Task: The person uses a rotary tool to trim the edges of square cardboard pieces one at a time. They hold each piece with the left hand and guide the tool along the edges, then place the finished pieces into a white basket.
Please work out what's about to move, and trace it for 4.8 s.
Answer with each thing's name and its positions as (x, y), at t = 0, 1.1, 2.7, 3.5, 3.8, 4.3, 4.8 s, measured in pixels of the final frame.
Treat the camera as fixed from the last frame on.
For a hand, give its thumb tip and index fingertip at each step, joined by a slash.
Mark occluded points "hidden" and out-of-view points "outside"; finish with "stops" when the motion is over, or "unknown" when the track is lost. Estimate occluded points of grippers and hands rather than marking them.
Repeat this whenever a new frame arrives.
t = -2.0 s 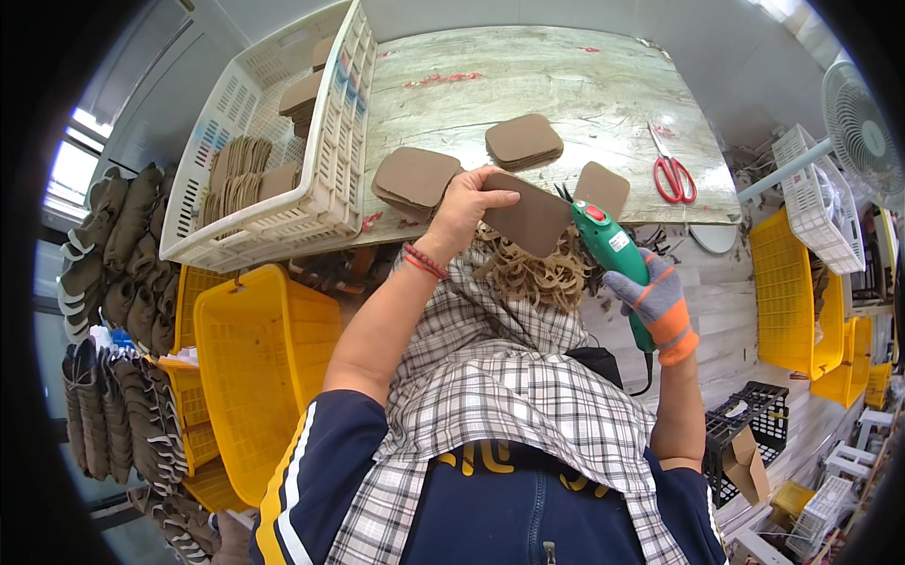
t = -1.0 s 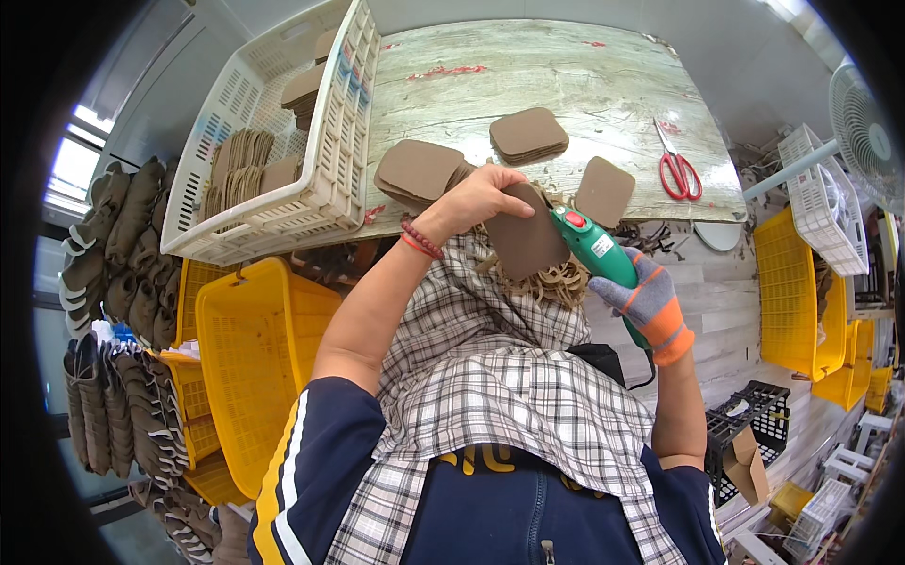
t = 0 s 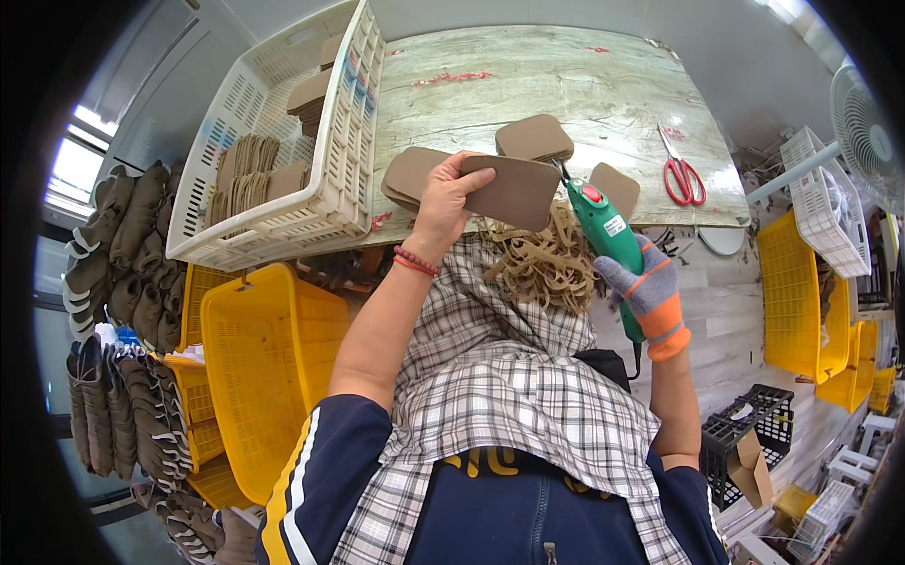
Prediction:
green electric cutter: (609, 233) (630, 231) (620, 221) (650, 195) (649, 209) (644, 237) (633, 236)
brown cardboard piece: (511, 191) (423, 176) stops
brown cardboard piece: (533, 137) (539, 126) (540, 125) (580, 152) (569, 149) (558, 175) (559, 209)
left hand: (491, 171)/(492, 161) (523, 139)/(507, 130) (540, 141)/(535, 127) (571, 170)/(566, 153) (556, 166)/(554, 148) (542, 183)/(548, 163) (542, 216)/(550, 197)
right hand: (597, 262)/(609, 246) (621, 253)/(631, 245) (604, 245)/(628, 231) (630, 219)/(647, 209) (633, 235)/(648, 224) (631, 267)/(648, 250) (619, 264)/(634, 249)

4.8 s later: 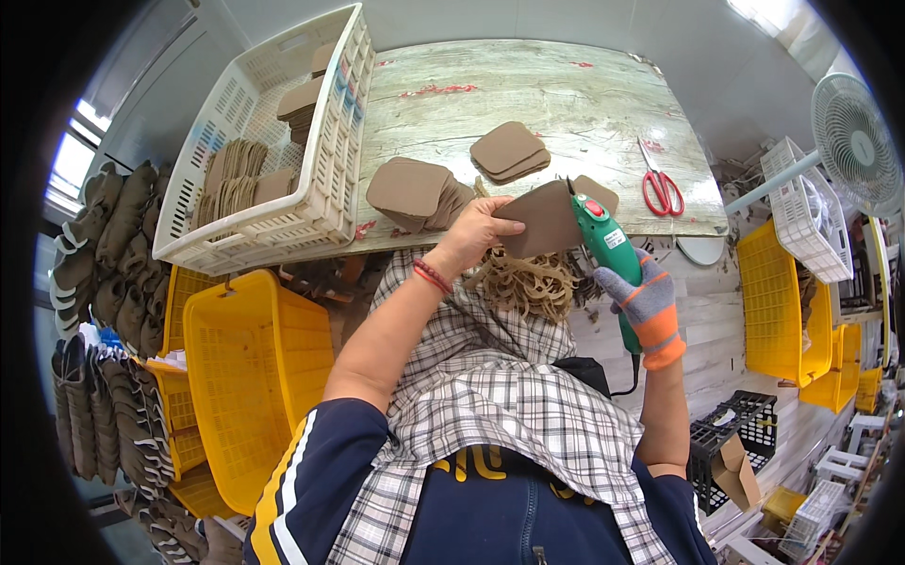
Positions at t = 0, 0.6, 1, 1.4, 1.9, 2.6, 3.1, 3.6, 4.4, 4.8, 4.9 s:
green electric cutter: (611, 244) (605, 256) (594, 269) (582, 269) (569, 254) (609, 248) (608, 239) (606, 234) (625, 222) (619, 256) (614, 259)
brown cardboard piece: (539, 219) (515, 229) (503, 220) (504, 234) (508, 255) (408, 181) stops
brown cardboard piece: (506, 147) (506, 147) (506, 147) (506, 147) (506, 147) (516, 140) (519, 137) (531, 146) (559, 183) (543, 200) (540, 209)
left hand: (522, 226)/(530, 208) (499, 224)/(507, 208) (496, 198)/(500, 188) (508, 211)/(513, 198) (516, 237)/(523, 226) (499, 147)/(488, 139) (516, 148)/(505, 144) (539, 165)/(527, 144) (553, 200)/(553, 169) (525, 214)/(541, 183) (523, 223)/(542, 191)
right hand: (597, 272)/(612, 257) (594, 286)/(608, 268) (586, 298)/(600, 275) (575, 299)/(592, 274) (563, 284)/(577, 259) (598, 272)/(610, 262) (594, 262)/(609, 254) (590, 259)/(607, 248) (609, 245)/(622, 237) (609, 284)/(624, 266) (604, 288)/(621, 268)

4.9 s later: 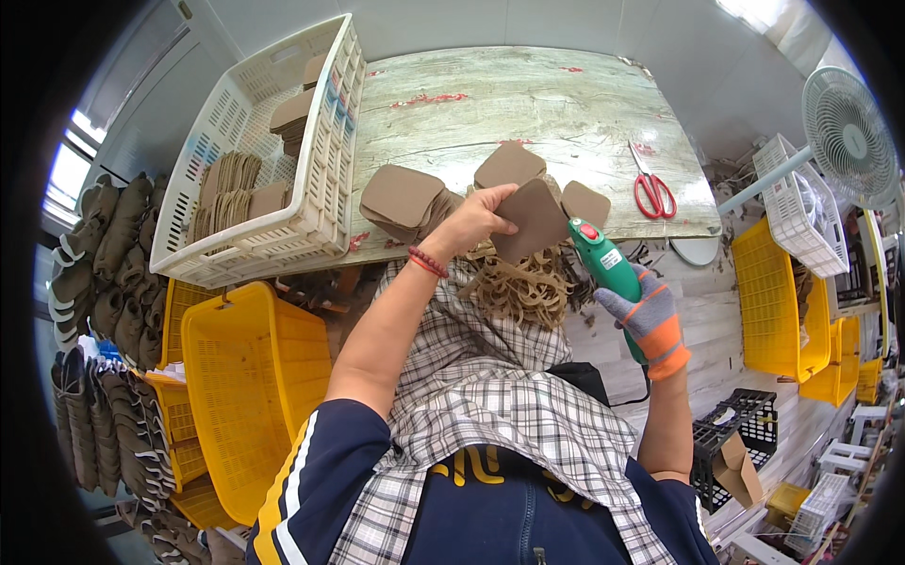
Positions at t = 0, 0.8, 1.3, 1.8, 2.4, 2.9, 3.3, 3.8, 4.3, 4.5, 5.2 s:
green electric cutter: (607, 264) (600, 265) (591, 274) (583, 279) (585, 284) (577, 276) (576, 268) (584, 254) (588, 249) (604, 255) (604, 251)
brown cardboard piece: (529, 219) (510, 228) (505, 237) (500, 233) (502, 236) (504, 245) (509, 258) (469, 192) (419, 178) (400, 188) (400, 188)
left hand: (515, 231)/(534, 199) (504, 215)/(507, 203) (503, 218)/(508, 196) (501, 208)/(496, 189) (506, 212)/(500, 190) (509, 221)/(508, 198) (518, 241)/(529, 207) (454, 177)/(447, 166) (406, 163)/(399, 148) (414, 145)/(404, 122) (516, 174)/(503, 163)
right hand: (597, 293)/(614, 272) (593, 294)/(604, 277) (584, 302)/(598, 283) (578, 308)/(592, 286) (579, 313)/(597, 288) (569, 305)/(588, 284) (568, 297)/(581, 277) (572, 283)/(588, 267) (574, 277)/(591, 260) (589, 278)/(606, 265) (591, 270)/(607, 263)

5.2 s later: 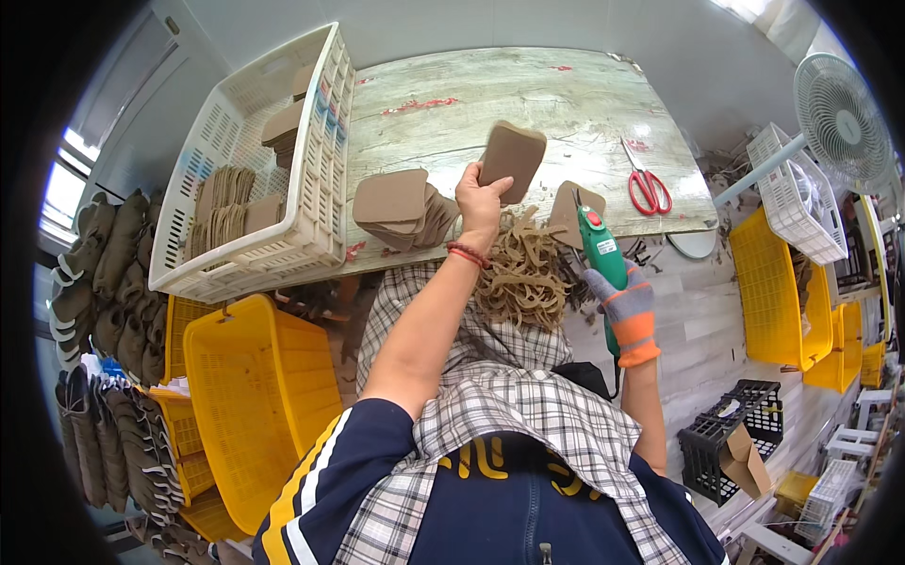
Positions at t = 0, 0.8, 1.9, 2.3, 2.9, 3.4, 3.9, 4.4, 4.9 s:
green electric cutter: (602, 251) (597, 233) (612, 264) (599, 263) (597, 270) (599, 285) (599, 290) (582, 290) (576, 278)
brown cardboard piece: (511, 162) (530, 166) (530, 212) (534, 245) (510, 244) (511, 247) (504, 244) (508, 253) (515, 265)
left hand: (512, 177)/(499, 166) (536, 183)/(529, 169) (513, 226)/(522, 206) (516, 258)/(529, 235) (500, 230)/(493, 218) (501, 228)/(499, 199) (499, 218)/(494, 190) (507, 225)/(504, 197) (517, 242)/(522, 208)
right hand: (590, 271)/(606, 263) (582, 258)/(598, 251) (603, 293)/(619, 272) (589, 291)/(604, 274) (590, 300)/(600, 286) (592, 315)/(604, 297) (588, 323)/(606, 298) (577, 322)/(594, 297) (570, 310)/(587, 288)

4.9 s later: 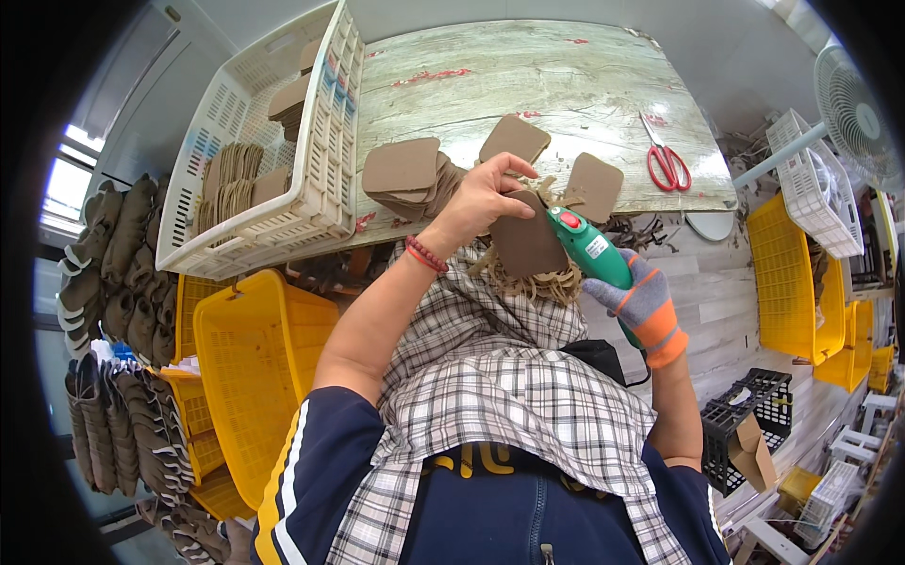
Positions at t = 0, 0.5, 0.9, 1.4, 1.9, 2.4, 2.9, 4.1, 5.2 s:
green electric cutter: (591, 251) (635, 224) (618, 232) (614, 226) (640, 230) (631, 237) (666, 248) (611, 226) (633, 216)
brown cardboard piece: (527, 236) (538, 161) (527, 149) (531, 146) (418, 158) (400, 161) stops
brown cardboard piece: (593, 186) (593, 186) (593, 186) (593, 186) (593, 186) (593, 186) (595, 186) (519, 129) (561, 178)
left hand: (530, 212)/(535, 178) (511, 160)/(512, 155) (535, 167)/(530, 155) (541, 167)/(534, 150) (400, 156)/(421, 128) (377, 132)/(391, 117) (586, 190)/(558, 172) (523, 146)/(512, 129) (556, 193)/(558, 165)
right hand: (585, 285)/(602, 262) (620, 249)/(633, 241) (601, 260)/(623, 247) (598, 255)/(622, 240) (624, 253)/(640, 246) (616, 259)/(632, 248) (650, 265)/(661, 266) (595, 255)/(618, 239) (614, 244)/(634, 233)

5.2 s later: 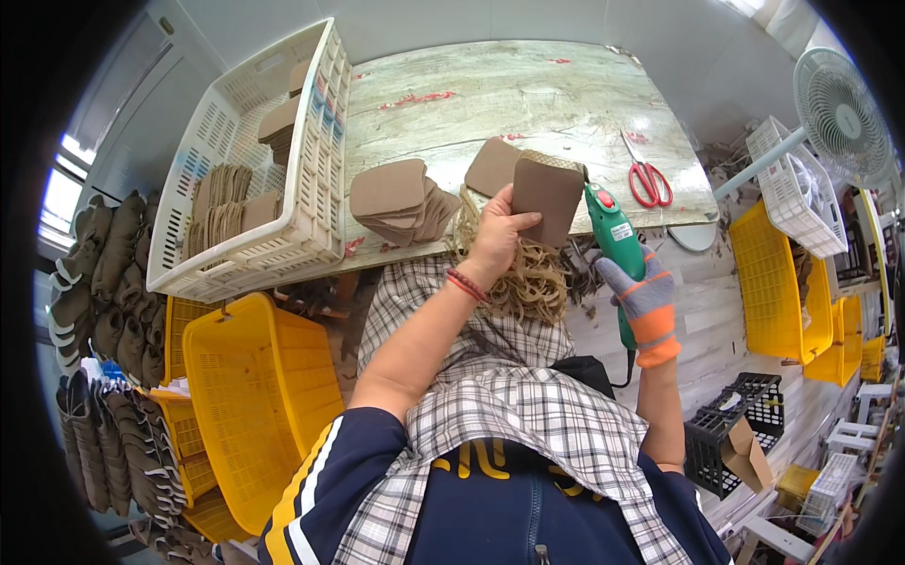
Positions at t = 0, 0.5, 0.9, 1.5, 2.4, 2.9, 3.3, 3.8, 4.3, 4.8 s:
green electric cutter: (617, 236) (602, 277) (593, 269) (595, 276) (577, 280) (589, 259) (605, 256) (607, 260) (601, 235) (611, 225)
brown cardboard piece: (546, 201) (525, 230) (528, 256) (505, 238) (508, 261) (439, 204) (391, 182) stops
brown cardboard piece: (493, 167) (493, 167) (493, 167) (493, 167) (493, 167) (493, 167) (508, 164) (525, 164) (520, 143) (546, 169)
left hand: (541, 215)/(543, 188) (507, 239)/(526, 213) (509, 262)/(529, 239) (496, 225)/(501, 205) (514, 246)/(522, 234) (432, 184)/(438, 165) (490, 165)/(483, 152) (520, 182)/(510, 171) (532, 158)/(524, 148) (552, 186)/(546, 172)
right hand: (599, 264)/(618, 252) (593, 307)/(613, 284) (583, 299)/(600, 283) (588, 306)/(600, 293) (570, 311)/(585, 290) (577, 289)/(590, 269) (595, 285)/(607, 270) (594, 283)/(608, 273) (586, 260)/(601, 252) (594, 250)/(608, 243)

